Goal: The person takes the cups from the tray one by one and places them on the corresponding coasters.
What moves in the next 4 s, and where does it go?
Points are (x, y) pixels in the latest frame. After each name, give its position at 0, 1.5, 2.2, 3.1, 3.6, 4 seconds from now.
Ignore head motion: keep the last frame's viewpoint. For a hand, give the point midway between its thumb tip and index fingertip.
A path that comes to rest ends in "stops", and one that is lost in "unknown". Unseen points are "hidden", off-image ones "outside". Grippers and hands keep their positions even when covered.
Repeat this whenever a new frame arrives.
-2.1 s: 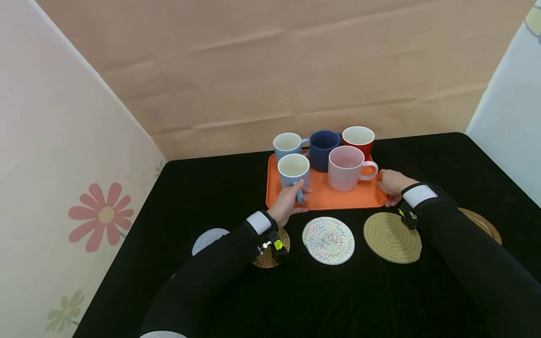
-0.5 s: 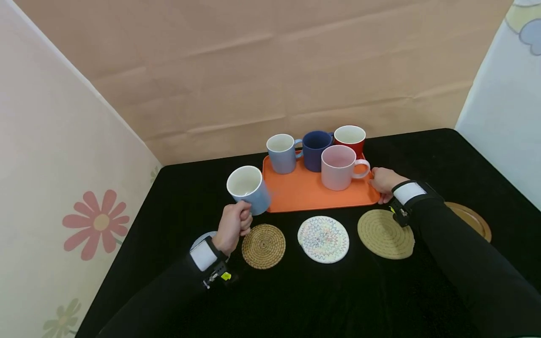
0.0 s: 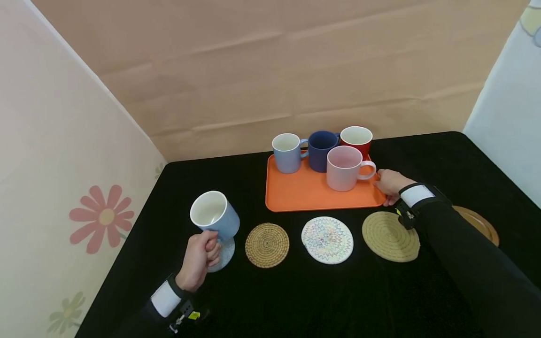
light blue mug: (215, 216) (200, 240) stops
left hand: (211, 244) (195, 268) (198, 267) (177, 243) (283, 192) (306, 157)

